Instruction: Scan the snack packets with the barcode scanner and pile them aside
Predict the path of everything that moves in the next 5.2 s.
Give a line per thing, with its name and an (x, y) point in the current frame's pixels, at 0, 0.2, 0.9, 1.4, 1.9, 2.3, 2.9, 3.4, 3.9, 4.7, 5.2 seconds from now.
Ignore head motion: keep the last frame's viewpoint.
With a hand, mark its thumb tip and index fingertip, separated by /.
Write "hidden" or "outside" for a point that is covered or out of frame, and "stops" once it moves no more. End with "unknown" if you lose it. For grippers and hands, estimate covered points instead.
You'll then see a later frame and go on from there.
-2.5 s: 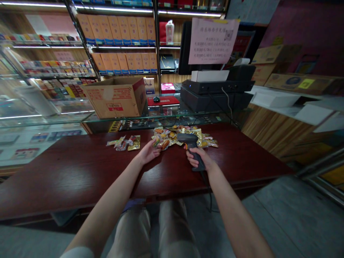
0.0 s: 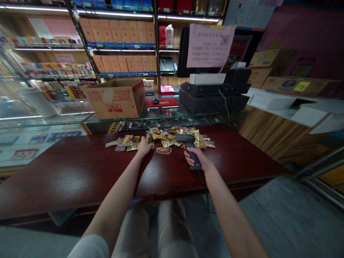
dark gray barcode scanner: (189, 145) (190, 144) (190, 145) (190, 145) (190, 144) (186, 147) (189, 147) (190, 146) (190, 146) (186, 147) (181, 151)
gold foil snack packet: (149, 139) (149, 135) (145, 134) (134, 139) (136, 140) (136, 140) (136, 140) (136, 140) hidden hidden hidden
small clear-wrapped snack: (156, 132) (156, 132) (156, 132) (156, 132) (156, 132) (155, 142) (157, 142) (129, 142) hidden hidden hidden
clear-wrapped orange sausage snack: (164, 150) (164, 150) (164, 150) (164, 150) (164, 150) (164, 150) (164, 150) (164, 150) (164, 150) (135, 139) (128, 133)
left hand: (153, 144)/(149, 139) (150, 142)/(148, 136) (144, 141)/(144, 135) (147, 142)/(142, 141) (158, 145)/(157, 140) (155, 142)/(156, 142) (156, 144)/(157, 141) (140, 144)/(141, 140) (151, 147)/(150, 139) (153, 144)/(155, 143) (149, 142)/(149, 143)
right hand: (186, 148)/(184, 147) (187, 148)/(184, 148) (187, 149)/(185, 149) (187, 148)/(185, 148) (188, 147)/(185, 148) (185, 151)/(182, 152) (186, 150)/(184, 151) (188, 149)/(185, 150) (187, 148)/(185, 149) (183, 150)/(181, 150) (179, 154)/(175, 154)

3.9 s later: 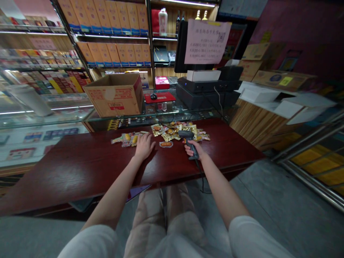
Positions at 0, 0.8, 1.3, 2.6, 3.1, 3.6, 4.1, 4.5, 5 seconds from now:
dark gray barcode scanner: (189, 140) (186, 141) (182, 145) (186, 141) stops
clear-wrapped orange sausage snack: (166, 144) (156, 139) (152, 136) (130, 137) hidden hidden hidden hidden hidden
gold foil snack packet: hidden (156, 129) (156, 129) (156, 129) (156, 129) (157, 129) (154, 128) (162, 135) (123, 137)
left hand: (155, 142)/(153, 135) (156, 139)/(157, 138) (153, 138)/(152, 138) (143, 139)/(143, 131) (149, 139)/(145, 137) (161, 137)/(154, 131) (155, 137)/(153, 131) (161, 144)/(160, 138) (133, 137)/(130, 134)
right hand: (187, 142)/(185, 143) (184, 144)/(182, 144) (180, 147)/(177, 148) (184, 144)/(181, 144) stops

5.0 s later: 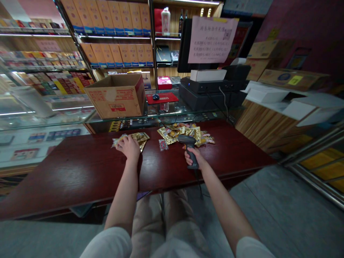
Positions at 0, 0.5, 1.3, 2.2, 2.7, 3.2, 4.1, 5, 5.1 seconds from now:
small pink snack packet: (163, 145) (163, 145) (162, 143) (116, 143) (113, 142) (113, 142) (113, 142) hidden hidden
gold foil snack packet: (166, 135) (166, 135) (166, 135) (166, 135) (166, 135) (164, 136) (166, 136) (127, 140) (127, 140)
left hand: (134, 140)/(131, 136) (148, 140)/(143, 136) (160, 146)/(159, 144) (133, 141)/(125, 135) (159, 139)/(155, 137) (167, 143)/(163, 140) (165, 144)/(164, 138) (153, 134)/(151, 131) (165, 135)/(159, 134)

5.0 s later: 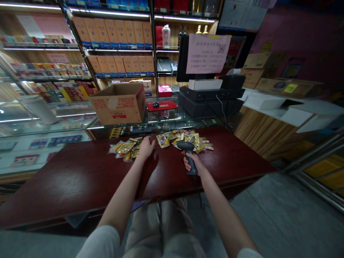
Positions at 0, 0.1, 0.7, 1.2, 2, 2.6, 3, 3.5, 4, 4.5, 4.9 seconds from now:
small pink snack packet: hidden (162, 140) (153, 141) (153, 147) (145, 140) hidden hidden hidden hidden hidden hidden
clear-wrapped yellow snack: hidden hidden hidden hidden hidden (166, 141) (161, 137) (164, 142) (163, 144) (149, 137) hidden
left hand: (153, 141)/(151, 138) (164, 141)/(159, 140) (155, 143)/(152, 138) (152, 142)/(149, 144) (148, 144)/(148, 137) (172, 146)/(168, 139) (159, 138)/(159, 135) (163, 141)/(163, 139) (163, 140)/(164, 138) (150, 142)/(149, 137) (158, 140)/(155, 138)

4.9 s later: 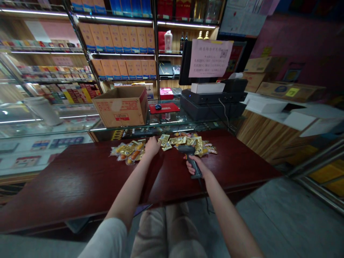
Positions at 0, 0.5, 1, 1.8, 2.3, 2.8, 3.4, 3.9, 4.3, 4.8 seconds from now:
dark gray barcode scanner: (190, 156) (192, 155) (190, 158) (193, 156) (196, 153) (196, 154) (193, 157) (192, 157) (193, 157) (205, 155)
gold foil snack packet: (163, 140) (160, 141) (163, 152) (139, 149) hidden hidden hidden hidden hidden hidden
gold foil snack packet: (167, 146) (167, 146) (167, 146) (167, 146) (167, 146) (168, 145) (165, 144) (159, 145) (150, 148) hidden
left hand: (160, 143)/(157, 140) (161, 149)/(156, 146) (163, 159)/(160, 156) (151, 152)/(145, 146) (165, 147)/(159, 145) (166, 149)/(160, 146) (160, 144)/(161, 143) (156, 147)/(152, 139) (151, 152)/(152, 147) (159, 146)/(157, 140)
right hand: (188, 156)/(185, 158) (190, 157)/(186, 158) (188, 159)/(185, 162) (190, 157)/(187, 158) (194, 152)/(191, 154) (193, 153)/(190, 155) (189, 158)/(187, 160) (189, 158)/(186, 158) (190, 158)/(186, 158) (202, 155)/(200, 156)

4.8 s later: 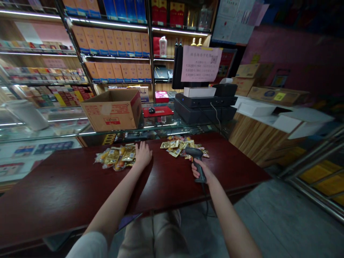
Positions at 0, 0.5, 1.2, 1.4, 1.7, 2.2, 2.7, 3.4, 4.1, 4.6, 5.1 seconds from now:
gold foil snack packet: (167, 145) (171, 146) (171, 152) (166, 152) (148, 151) (144, 153) (141, 153) (141, 153) (141, 153) (141, 153) hidden
clear-wrapped yellow snack: hidden hidden hidden hidden (170, 147) (170, 147) (170, 147) (164, 149) (161, 150) (153, 152) (138, 153)
left hand: (152, 151)/(149, 144) (168, 151)/(164, 146) (172, 158)/(167, 154) (163, 157)/(160, 148) (154, 161)/(154, 156) (157, 158)/(153, 151) (165, 150)/(162, 147) (160, 150)/(163, 154) (160, 151)/(162, 154) (150, 151)/(152, 147) (150, 154)/(147, 153)

